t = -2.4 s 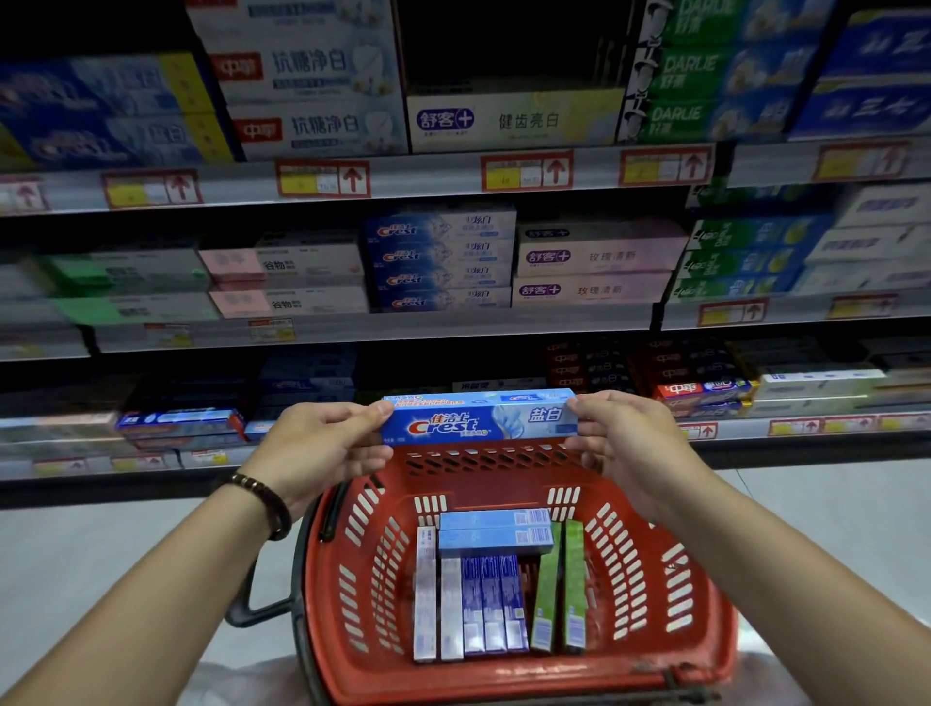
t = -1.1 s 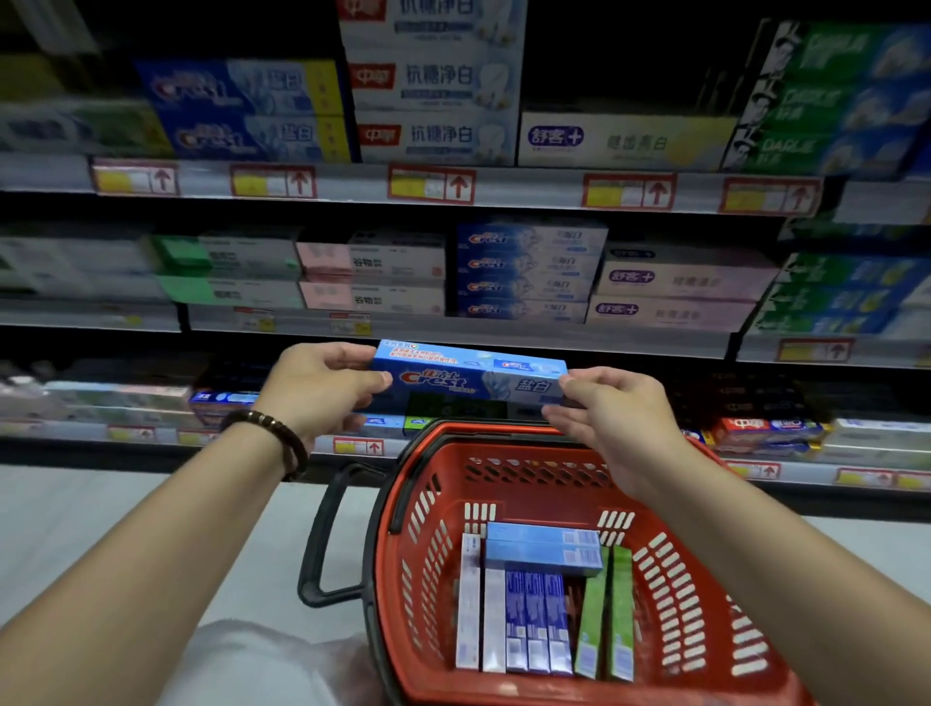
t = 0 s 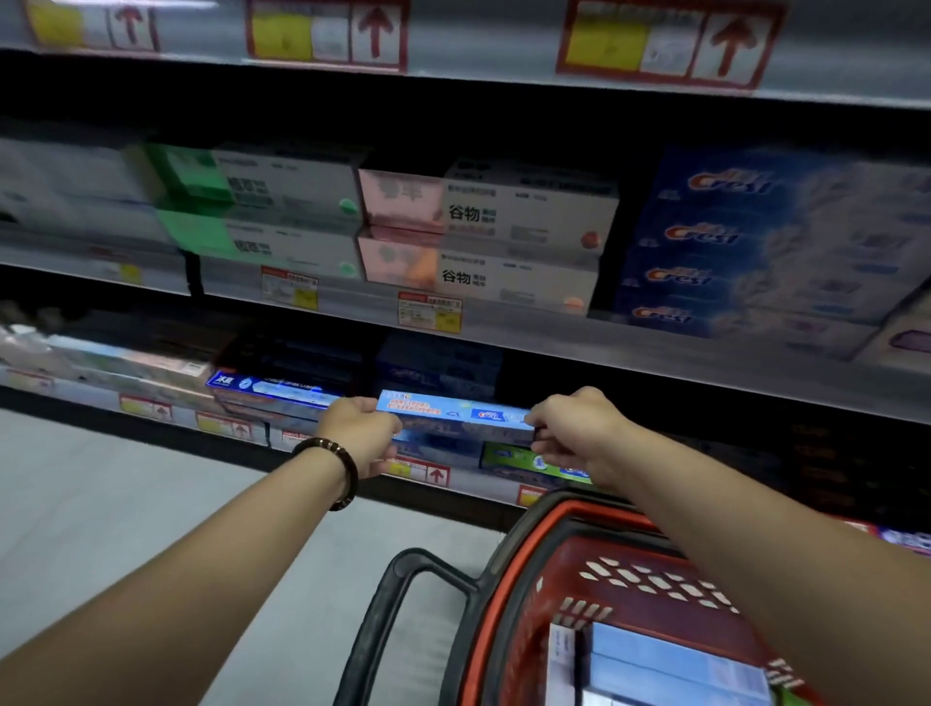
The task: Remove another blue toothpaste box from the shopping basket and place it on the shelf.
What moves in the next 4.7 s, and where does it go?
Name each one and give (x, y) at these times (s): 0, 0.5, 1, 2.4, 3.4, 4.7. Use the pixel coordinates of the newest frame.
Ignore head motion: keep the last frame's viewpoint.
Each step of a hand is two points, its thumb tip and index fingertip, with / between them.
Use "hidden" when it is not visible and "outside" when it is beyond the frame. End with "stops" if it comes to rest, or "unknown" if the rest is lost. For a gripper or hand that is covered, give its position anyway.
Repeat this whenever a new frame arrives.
blue Crest toothpaste box: (455, 418) (449, 410) (437, 402) (430, 396) (420, 391) (420, 391)
left hand: (394, 421)/(389, 404) (406, 409)/(374, 393) (424, 415)/(398, 389) (421, 409)/(385, 389) (492, 421)/(498, 403) outside
right hand: (530, 420)/(535, 425) (507, 418)/(514, 415) (498, 414)/(499, 409) (508, 411)/(497, 399) (635, 418)/(625, 407) outside

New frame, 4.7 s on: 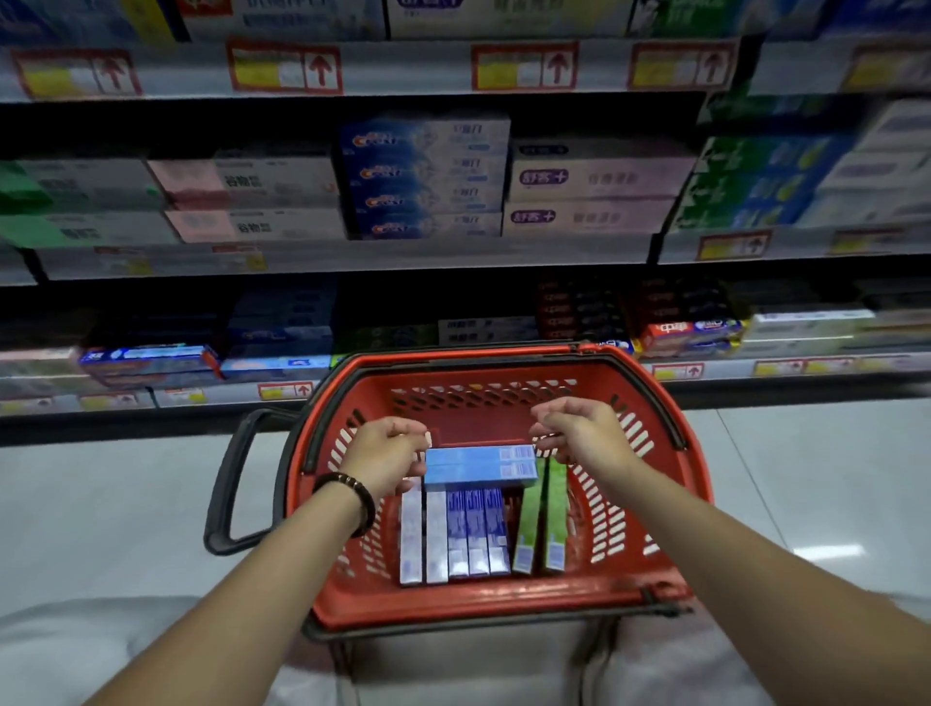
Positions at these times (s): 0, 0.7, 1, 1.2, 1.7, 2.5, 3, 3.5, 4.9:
blue Crest toothpaste box: (480, 473) (480, 473) (480, 473) (481, 473) (480, 473) (486, 469) (495, 460) (486, 436) (488, 367)
left hand: (420, 440)/(424, 432) (423, 478)/(420, 465) (428, 478)/(415, 465) (425, 480)/(420, 467) (427, 480)/(420, 466) (436, 492)/(440, 478) (440, 482)/(438, 462) (416, 441)/(411, 439) (389, 370)/(390, 356)
right hand: (545, 419)/(535, 419) (546, 461)/(535, 467) (552, 473)/(541, 476) (553, 469)/(541, 470) (543, 467)/(525, 468) (544, 477)/(533, 467) (556, 478)/(555, 453) (558, 444)/(563, 426) (579, 351)/(583, 350)

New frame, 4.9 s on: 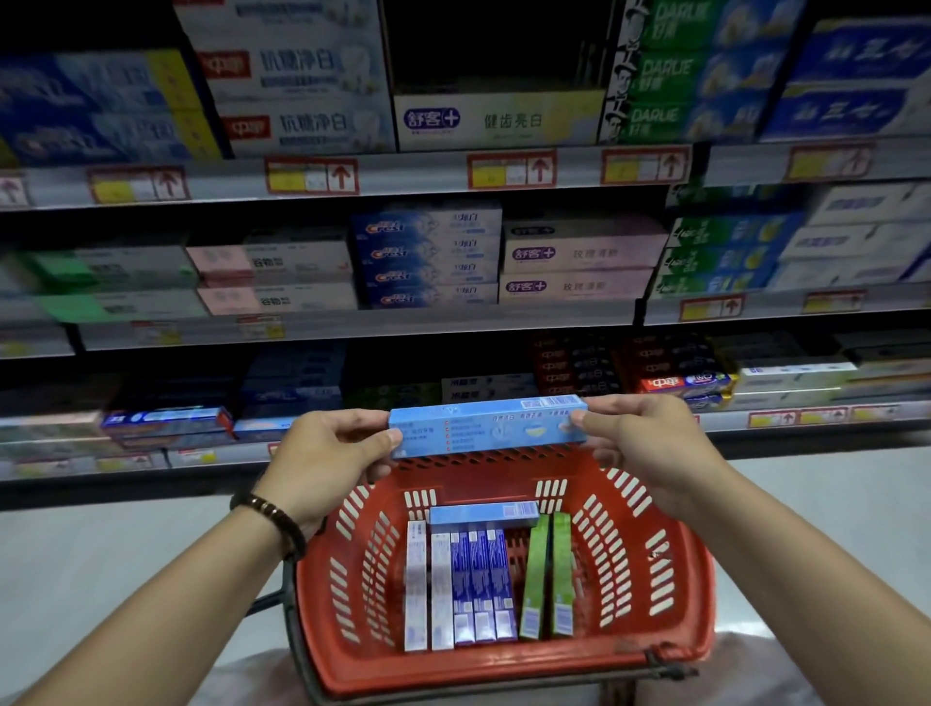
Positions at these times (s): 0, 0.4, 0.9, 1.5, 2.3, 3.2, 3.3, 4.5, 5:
blue Crest toothpaste box: (487, 426) (478, 424) (490, 436) (482, 420) (467, 420) (328, 380) (314, 374) (289, 399) (297, 407)
left hand: (396, 432)/(397, 419) (390, 429)/(383, 416) (395, 420)/(397, 432) (394, 424)/(393, 424) (375, 406)/(372, 425) (244, 374)/(247, 370) (240, 370)/(239, 365) (245, 403)/(238, 392) (263, 409)/(245, 405)
right hand: (569, 411)/(573, 410) (562, 405)/(571, 417) (568, 400)/(594, 427) (578, 412)/(574, 417) (559, 393)/(566, 411) (416, 379)/(413, 383) (396, 369)/(393, 372) (335, 387)/(341, 389) (336, 395)/(345, 400)

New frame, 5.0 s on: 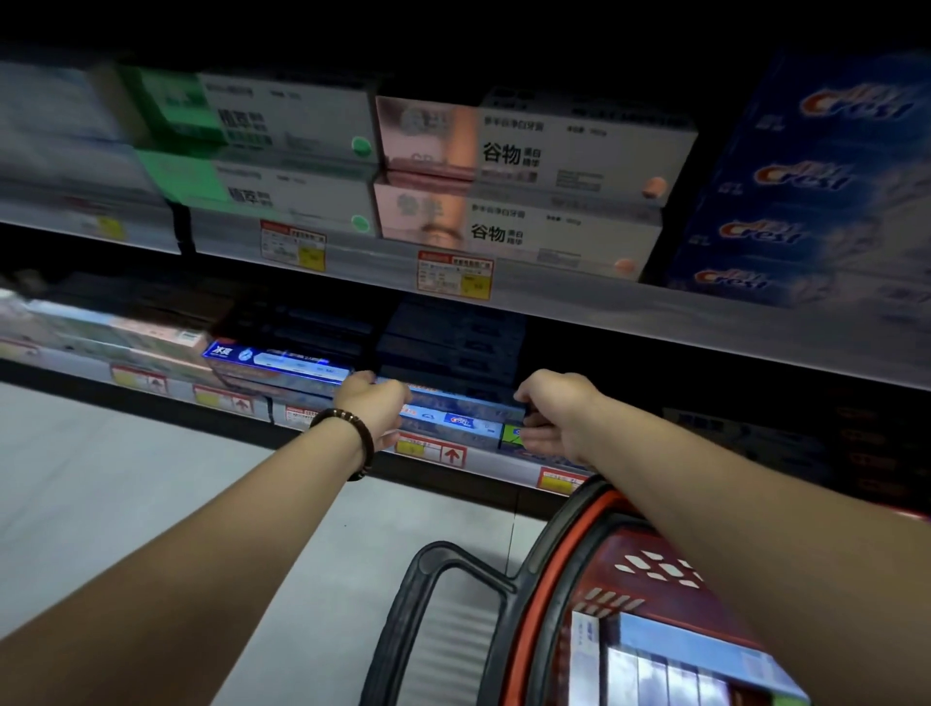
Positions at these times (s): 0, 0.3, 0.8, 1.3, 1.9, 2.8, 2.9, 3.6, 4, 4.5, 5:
blue Crest toothpaste box: (458, 405) (446, 393) (439, 390) (439, 388) (438, 388) (461, 405) stops
left hand: (409, 393)/(382, 375) (424, 409)/(392, 383) (424, 407)/(408, 386) (431, 403)/(422, 382) (418, 408)/(398, 383) (494, 406)/(508, 409) (533, 416)/(541, 413) (803, 704)/(788, 674) outside (693, 702)/(693, 698) (656, 671)/(637, 636)
right hand: (515, 399)/(521, 406) (510, 396)/(516, 407) (525, 404)/(516, 402) (530, 406)/(519, 401) (529, 395)/(524, 392) (663, 426)/(657, 429) (709, 443)/(701, 443) outside outside outside outside

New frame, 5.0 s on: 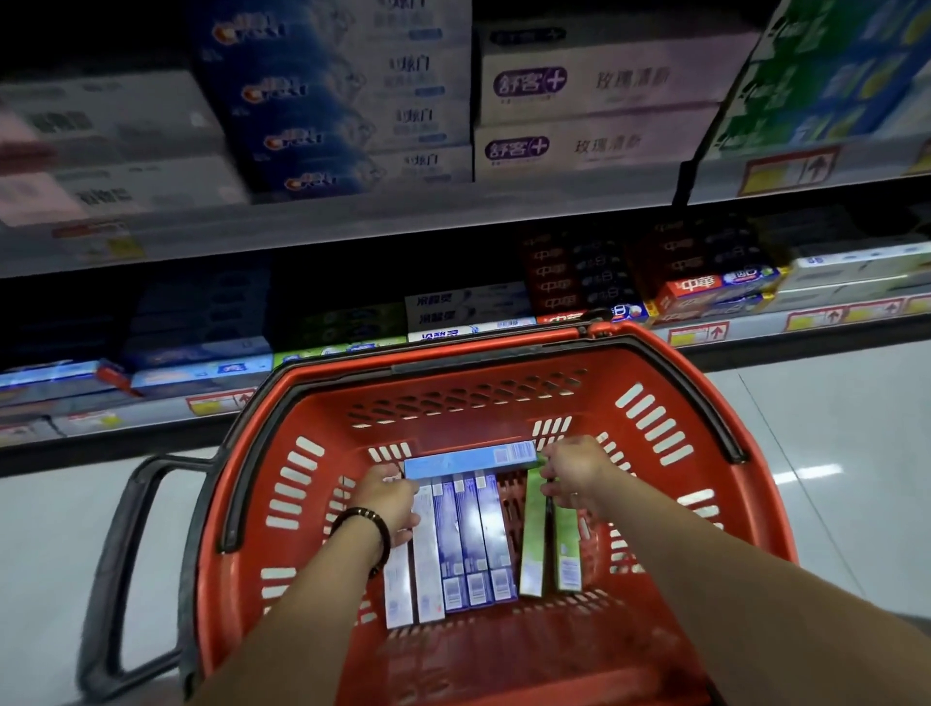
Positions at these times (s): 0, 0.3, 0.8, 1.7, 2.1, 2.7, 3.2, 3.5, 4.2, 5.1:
blue Crest toothpaste box: (470, 460) (470, 459) (471, 458) (472, 452) (455, 419) (441, 380) (429, 358) (426, 357) (427, 353) (371, 360)
left hand: (413, 484)/(406, 468) (417, 482)/(408, 464) (412, 489)/(424, 474) (377, 464)/(391, 470) (329, 434)/(341, 429) (271, 389)/(293, 396) (246, 378)/(277, 394) (241, 397)/(249, 360) (239, 394)/(246, 368) (183, 396)/(173, 374)
right hand: (559, 463)/(543, 465) (549, 453)/(538, 449) (536, 466)/(525, 461) (565, 438)/(558, 437) (569, 410)/(566, 405) (589, 360)/(595, 369) (587, 322)/(589, 334) (592, 370)/(585, 332) (593, 351)/(584, 325) (515, 368)/(528, 331)

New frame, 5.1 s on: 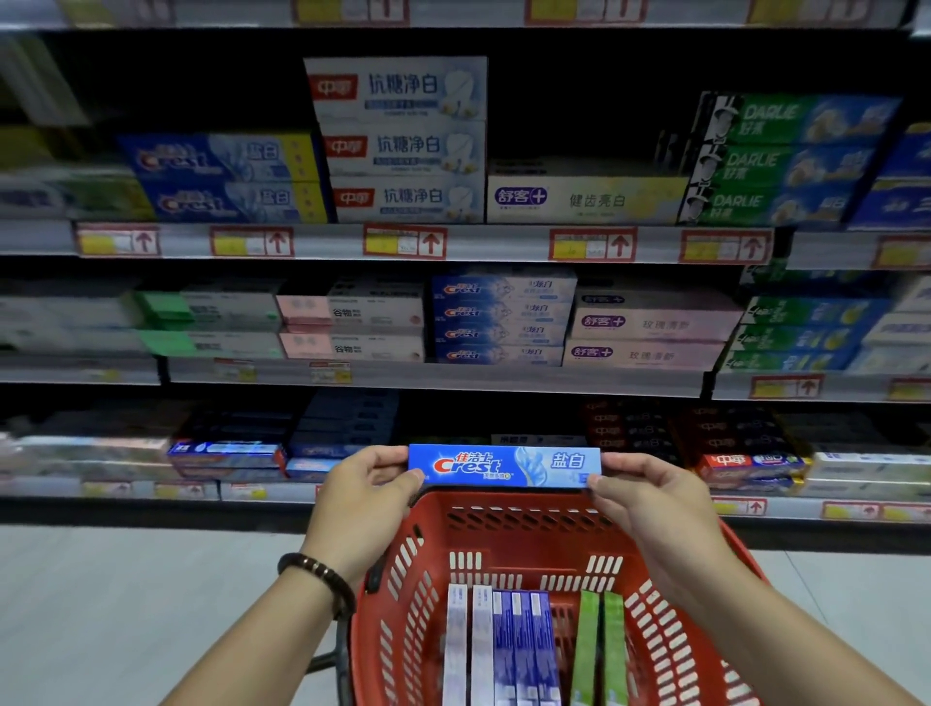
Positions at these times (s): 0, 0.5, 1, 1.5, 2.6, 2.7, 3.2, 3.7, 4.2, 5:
blue Crest toothpaste box: (503, 466) (472, 461) (407, 443) (339, 420) (334, 448) (335, 450) (334, 457) (330, 457) stops
left hand: (416, 466)/(414, 453) (382, 459)/(372, 442) (322, 447)/(316, 426) (272, 426)/(264, 407) (294, 462)/(284, 445) (298, 466)/(285, 448) (306, 482)/(289, 455) (322, 481)/(304, 459) (331, 478)/(305, 463) (330, 471)/(332, 464)
right hand: (590, 484)/(598, 464) (557, 475)/(566, 454) (497, 453)/(501, 429) (413, 428)/(416, 419) (380, 437)/(383, 439) (383, 440)/(385, 442) (379, 452)/(382, 452) (376, 454)/(376, 455) (374, 454)/(376, 453) (397, 433)/(392, 437)

